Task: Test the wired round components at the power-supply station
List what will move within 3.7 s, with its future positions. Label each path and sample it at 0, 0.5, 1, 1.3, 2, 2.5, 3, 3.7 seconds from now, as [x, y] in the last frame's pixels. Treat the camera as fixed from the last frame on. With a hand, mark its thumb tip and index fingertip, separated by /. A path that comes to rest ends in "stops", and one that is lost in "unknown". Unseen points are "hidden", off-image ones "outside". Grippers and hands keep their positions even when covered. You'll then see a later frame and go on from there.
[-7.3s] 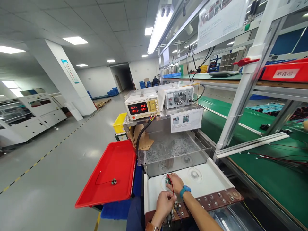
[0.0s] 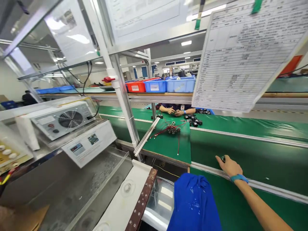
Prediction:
round component with red and black wires: [224, 158] [143, 218] outside outside outside outside outside outside
right hand: [216, 156]/[220, 160] [150, 208]/[147, 205] outside outside outside outside outside outside

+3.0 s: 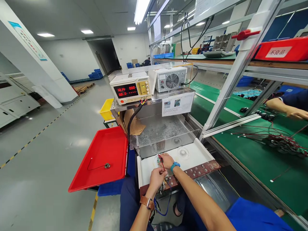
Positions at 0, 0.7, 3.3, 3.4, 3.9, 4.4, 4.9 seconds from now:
round component with red and black wires: hidden hidden hidden hidden outside outside [161, 160]
right hand: [160, 163]/[159, 159] [160, 163]/[159, 160] outside outside outside outside [160, 154]/[165, 162]

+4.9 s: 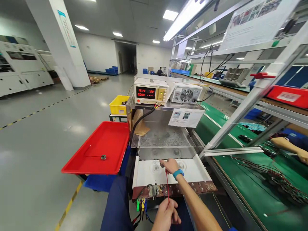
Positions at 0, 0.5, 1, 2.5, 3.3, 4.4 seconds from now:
round component with red and black wires: [163, 164] [155, 165] [159, 165] [158, 166] stops
left hand: [173, 198]/[176, 207] [162, 208]/[166, 224] [161, 181]/[165, 190] unknown
right hand: [161, 159]/[165, 168] [155, 158]/[160, 165] [157, 169]/[156, 163] stops

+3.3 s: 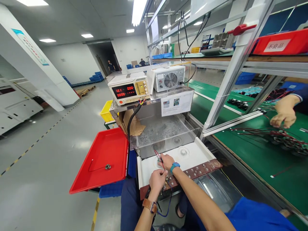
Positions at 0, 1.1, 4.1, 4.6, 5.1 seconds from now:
round component with red and black wires: [160, 161] [159, 162] [292, 133] hidden hidden
right hand: [159, 163]/[161, 158] [160, 164]/[160, 159] [289, 138]/[303, 129] unknown

